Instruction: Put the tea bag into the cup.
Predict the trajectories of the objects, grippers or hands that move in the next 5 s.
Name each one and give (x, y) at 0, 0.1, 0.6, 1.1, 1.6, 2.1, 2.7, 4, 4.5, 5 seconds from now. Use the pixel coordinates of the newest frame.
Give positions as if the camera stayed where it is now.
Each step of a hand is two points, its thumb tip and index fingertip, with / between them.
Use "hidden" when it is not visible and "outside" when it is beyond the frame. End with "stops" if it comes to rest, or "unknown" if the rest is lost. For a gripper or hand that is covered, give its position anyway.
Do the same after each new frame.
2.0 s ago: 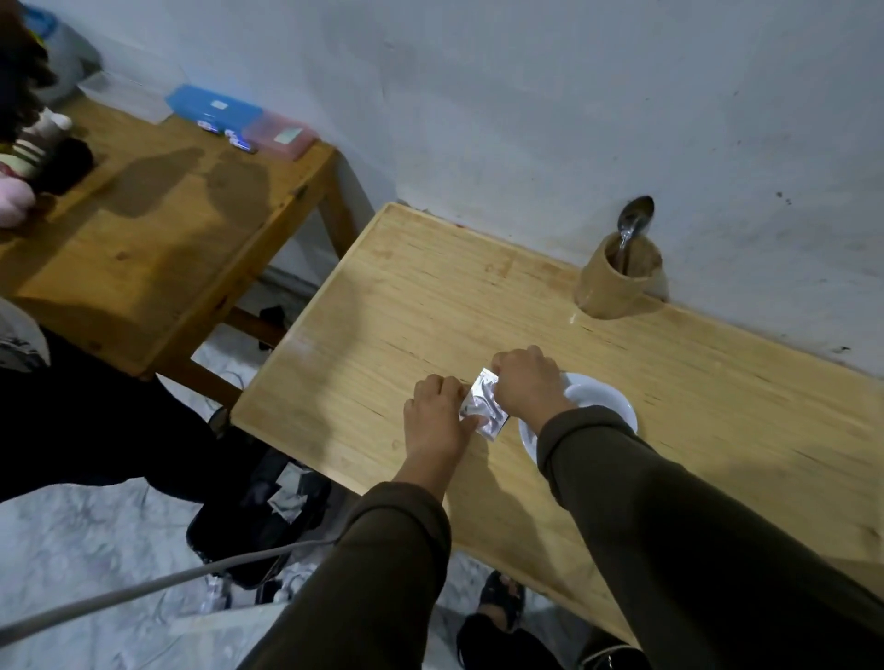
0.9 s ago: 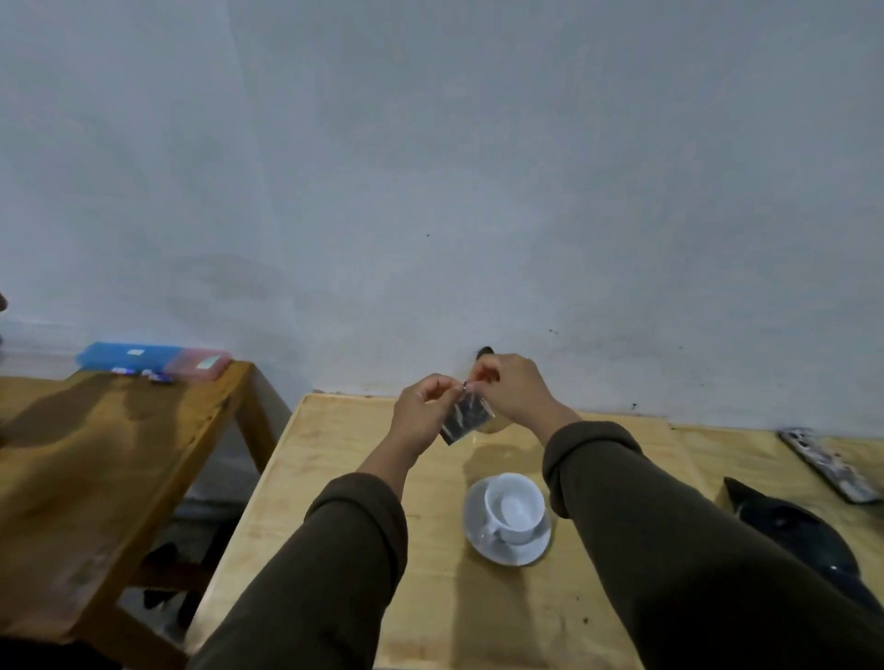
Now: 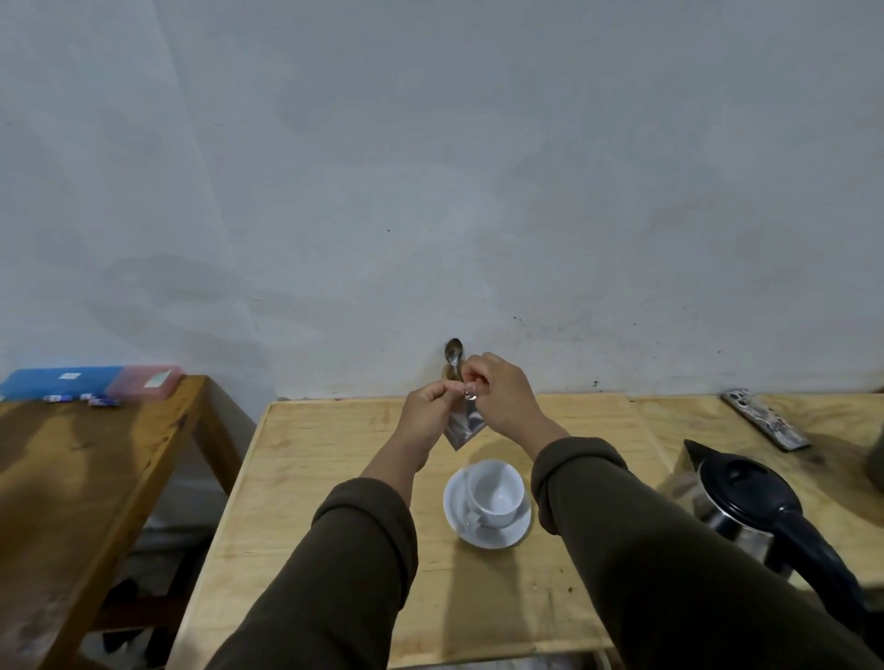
silver foil sachet: (464, 421) (465, 424) (473, 450) (492, 481) (493, 480) (497, 468) (499, 471) (502, 466) (447, 477) (415, 511)
left hand: (462, 386)/(473, 392) (464, 390)/(476, 394) (467, 428)/(474, 440) (487, 473)/(484, 487) (478, 468)/(475, 481) (483, 431)/(480, 466) (493, 440)/(485, 466) (487, 480)/(487, 473) (435, 484)/(440, 489) (403, 517)/(393, 518)
right hand: (477, 383)/(468, 387) (480, 384)/(468, 387) (482, 422)/(480, 429) (510, 480)/(502, 486) (501, 490)/(500, 476) (513, 475)/(525, 483) (522, 476)/(521, 477) (515, 463)/(519, 459) (466, 461)/(458, 465) (430, 477)/(422, 480)

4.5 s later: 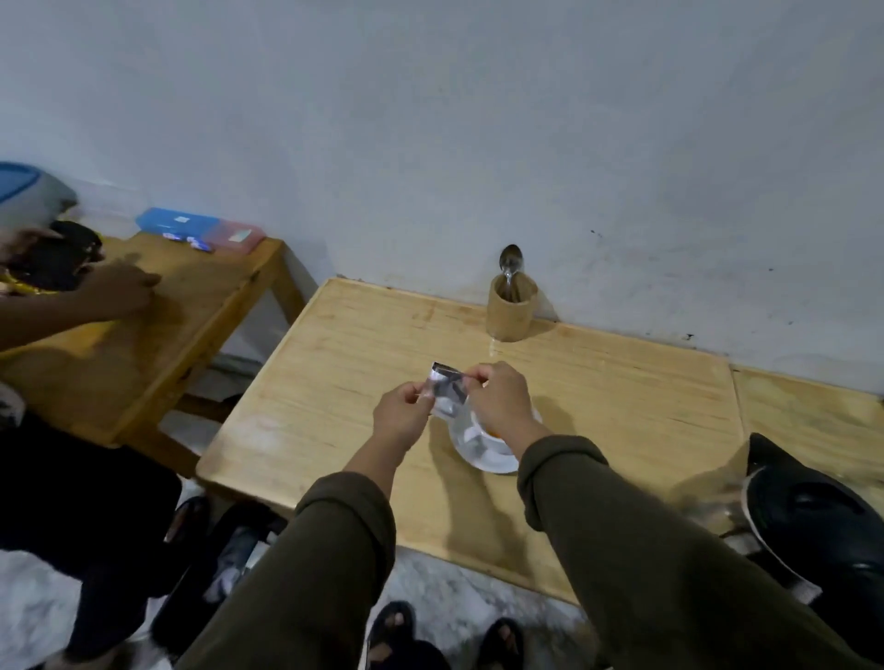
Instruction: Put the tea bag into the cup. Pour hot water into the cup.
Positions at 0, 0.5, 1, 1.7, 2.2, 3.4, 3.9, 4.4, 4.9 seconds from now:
silver foil sachet: (447, 388) (420, 411) stops
steel electric kettle with black handle: (794, 539) (794, 539) (794, 539) (794, 539) (753, 587) (653, 519) (635, 509) (624, 506) (622, 509)
left hand: (433, 391)/(440, 398) (404, 413)/(397, 410) (407, 411)/(404, 406) (457, 480)/(443, 459) (503, 504)/(479, 463) (462, 424)/(458, 453) (477, 436)/(458, 446) stops
right hand: (470, 378)/(463, 380) (443, 384)/(437, 385) (447, 385)/(441, 384) (565, 410)/(568, 390) (813, 603)/(842, 556) (704, 474)/(706, 453) (658, 421)/(648, 404) (631, 413)/(628, 389) (628, 416)/(628, 397)

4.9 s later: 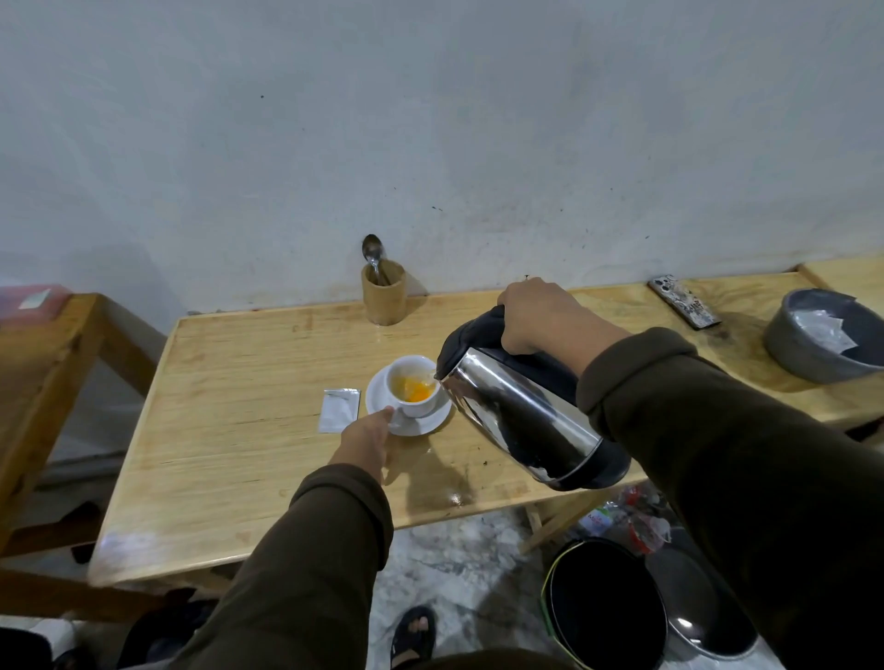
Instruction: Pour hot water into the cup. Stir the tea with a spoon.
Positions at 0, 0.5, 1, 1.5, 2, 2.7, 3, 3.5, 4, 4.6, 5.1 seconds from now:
steel electric kettle with black handle: (530, 401) (532, 401) (528, 400) (529, 405) (541, 400) (614, 399) (612, 400) (609, 405) (639, 389) stops
left hand: (402, 403)/(383, 427) (402, 403)/(385, 428) (402, 405)/(385, 428) (399, 403)/(387, 426) (418, 425)/(415, 433) (435, 439)/(406, 435) (442, 450)/(408, 426) (434, 445)/(413, 428) (404, 415)/(382, 435) (391, 400)/(390, 413) (397, 397)/(383, 412)
right hand: (513, 330)/(507, 318) (518, 329)/(511, 316) (514, 328)/(506, 315) (515, 329)/(510, 318) (577, 353)/(572, 342) (691, 424)/(700, 415) (689, 425)/(694, 414) (663, 428)/(688, 409) (557, 367)/(560, 346) (423, 303)/(415, 315) (381, 261)/(388, 269)

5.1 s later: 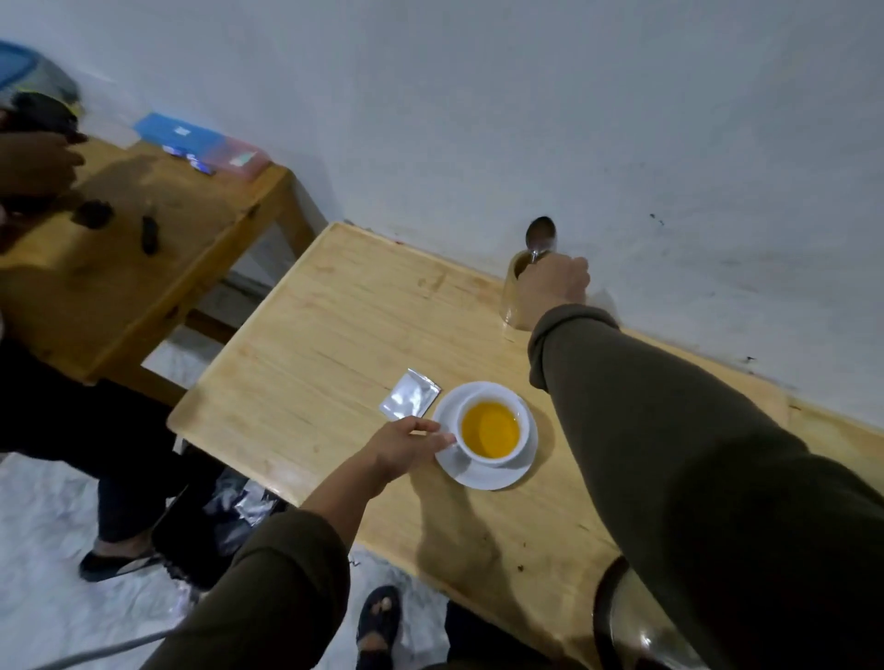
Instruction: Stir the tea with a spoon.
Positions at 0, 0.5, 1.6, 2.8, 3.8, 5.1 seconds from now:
metal spoon: (539, 253) (539, 251) (508, 403) (492, 424) (507, 419) (503, 414)
right hand: (536, 261)/(544, 270) (542, 257)/(553, 266) (503, 395)/(497, 386) (498, 425)/(494, 421) (506, 412)/(509, 417) (509, 409)/(504, 411)

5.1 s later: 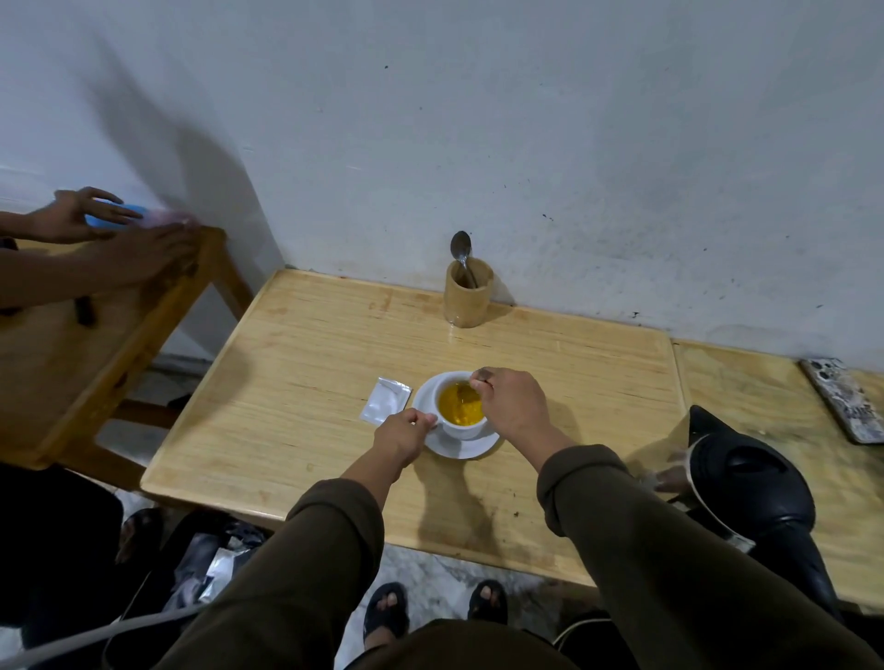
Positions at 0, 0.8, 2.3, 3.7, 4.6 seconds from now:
metal spoon: (472, 387) (462, 395) (464, 400) (501, 447) (523, 442)
right hand: (479, 376)/(474, 382) (469, 386)/(464, 392) (458, 399)/(462, 406) (495, 458)/(504, 448) (520, 441)/(523, 451)

